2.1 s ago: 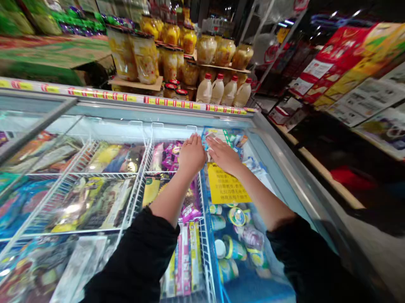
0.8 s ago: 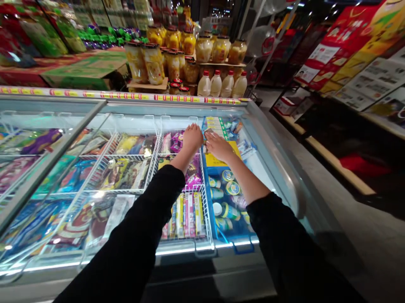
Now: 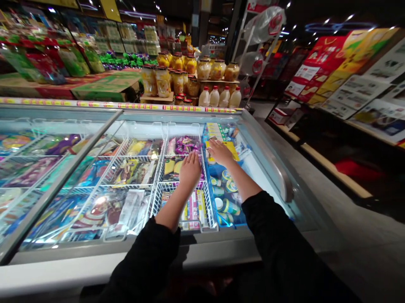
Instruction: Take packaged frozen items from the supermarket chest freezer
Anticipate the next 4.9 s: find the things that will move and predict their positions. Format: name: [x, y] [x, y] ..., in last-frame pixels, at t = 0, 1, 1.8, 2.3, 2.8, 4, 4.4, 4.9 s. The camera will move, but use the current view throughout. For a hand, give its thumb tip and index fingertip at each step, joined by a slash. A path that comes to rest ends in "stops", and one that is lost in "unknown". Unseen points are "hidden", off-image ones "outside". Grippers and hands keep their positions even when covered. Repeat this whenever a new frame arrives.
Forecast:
crumpled whitish wiping cloth: [211, 143] [214, 151] [214, 146] [223, 168] [207, 174] [206, 202] [216, 196] [225, 203]
left hand: [199, 163]/[198, 153] [200, 163]/[198, 153] [199, 162]/[199, 153] [198, 170]/[198, 158] [196, 195]/[198, 180] [196, 202]/[198, 185] stops
right hand: [209, 149]/[209, 141] [214, 158]/[211, 149] [212, 152]/[212, 144] [222, 179]/[217, 167] [207, 187]/[202, 174] [213, 217]/[197, 206] [216, 214]/[208, 196] [228, 211]/[217, 204]

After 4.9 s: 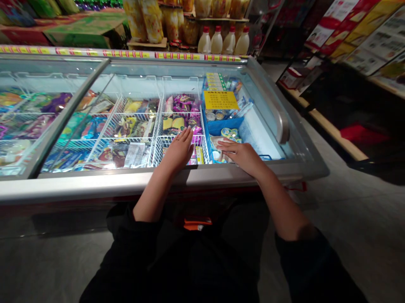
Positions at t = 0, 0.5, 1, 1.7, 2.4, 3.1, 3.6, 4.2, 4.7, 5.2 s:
crumpled whitish wiping cloth: [220, 145] [219, 151] [219, 148] [233, 141] [238, 136] [243, 126] [228, 117] [220, 107] [217, 101] [220, 103]
left hand: [192, 145]/[195, 130] [192, 145]/[194, 130] [192, 145]/[193, 131] [191, 145]/[193, 131] [211, 135]/[210, 122] [216, 129]/[215, 119] [216, 129]/[216, 119] [215, 131]/[216, 121] [215, 131]/[216, 121] [215, 127]/[216, 116]
right hand: [223, 152]/[212, 147] [225, 160]/[212, 154] [223, 161]/[211, 151] [234, 157]/[225, 143] [238, 153]/[230, 138] [242, 142]/[237, 128] [227, 131]/[221, 119] [220, 119]/[213, 112] [217, 112]/[210, 104] [219, 107]/[214, 101]

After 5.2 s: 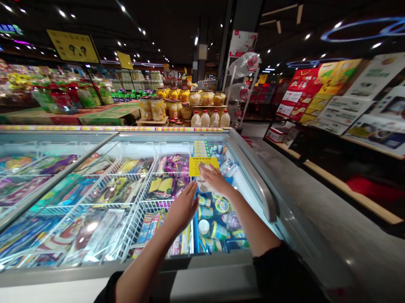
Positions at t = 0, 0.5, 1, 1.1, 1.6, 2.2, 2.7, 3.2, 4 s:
crumpled whitish wiping cloth: [204, 169] [206, 168] [217, 162] [213, 158] [210, 156] [219, 157] [212, 158] [205, 152] [209, 145]
left hand: [196, 198]/[198, 184] [217, 181]/[214, 169] [222, 171]/[222, 163] [218, 166]/[217, 160] [216, 162]/[215, 156] [225, 164]/[224, 158] [219, 166]/[217, 159] [210, 157]/[210, 152] [214, 150]/[213, 146]
right hand: [203, 174]/[198, 167] [226, 167]/[222, 158] [237, 162]/[237, 155] [236, 165]/[236, 157] [234, 168]/[236, 159] [233, 167]/[235, 157] [226, 154]/[224, 144] [226, 155]/[219, 148] [223, 149]/[223, 141]

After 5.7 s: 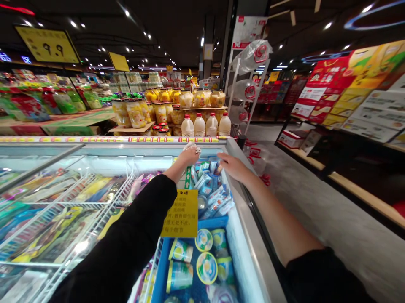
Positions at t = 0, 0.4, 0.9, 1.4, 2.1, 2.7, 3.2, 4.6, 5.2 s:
crumpled whitish wiping cloth: [193, 149] [209, 148] [190, 152] [203, 174] [213, 210] [220, 249] [203, 227] outside outside
left hand: [199, 153]/[200, 149] [214, 152]/[215, 148] [193, 158]/[193, 152] [207, 183]/[210, 172] [213, 230]/[219, 208] [226, 284]/[230, 246] [214, 251]/[216, 220] outside unknown
right hand: [220, 161]/[213, 155] [220, 162]/[213, 153] [220, 162]/[216, 153] [222, 169]/[218, 155] [234, 223]/[230, 196] [237, 227]/[232, 200] [241, 245]/[236, 212] outside/[262, 300] outside/[275, 302]

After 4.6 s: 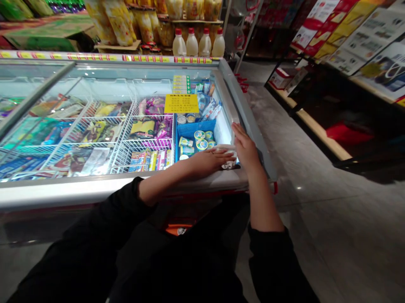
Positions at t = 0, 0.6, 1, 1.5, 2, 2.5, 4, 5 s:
crumpled whitish wiping cloth: [227, 157] [225, 163] [229, 162] [239, 160] [248, 160] [244, 148] [231, 114] [224, 100]
left hand: [220, 164]/[234, 159] [217, 167]/[239, 167] [216, 167]/[238, 169] [227, 163]/[244, 163] [233, 161]/[247, 137] [222, 158]/[231, 143] [211, 126]/[217, 114] [209, 124]/[219, 110]
right hand: [236, 137]/[228, 121] [240, 135]/[233, 119] [251, 134]/[245, 121] [254, 137]/[257, 122] [262, 160]/[249, 152] [247, 161]/[241, 150] [232, 129]/[225, 117] [228, 108]/[219, 101]

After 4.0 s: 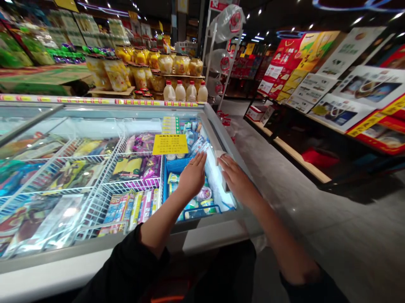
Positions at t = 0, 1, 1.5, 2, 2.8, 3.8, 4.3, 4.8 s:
crumpled whitish wiping cloth: [221, 157] [212, 141] [214, 144] [211, 137] [208, 135] [201, 116] [201, 116] [211, 120]
left hand: [202, 168]/[207, 155] [200, 166]/[209, 152] [197, 159]/[203, 147] [195, 156]/[201, 143] [201, 143]/[199, 135] [199, 142]/[199, 134] stops
right hand: [223, 172]/[215, 159] [217, 149]/[208, 142] [218, 153]/[210, 145] [215, 144]/[207, 137] [213, 141]/[205, 135] [202, 117]/[196, 114] [201, 117]/[197, 117] [212, 123]/[207, 121]

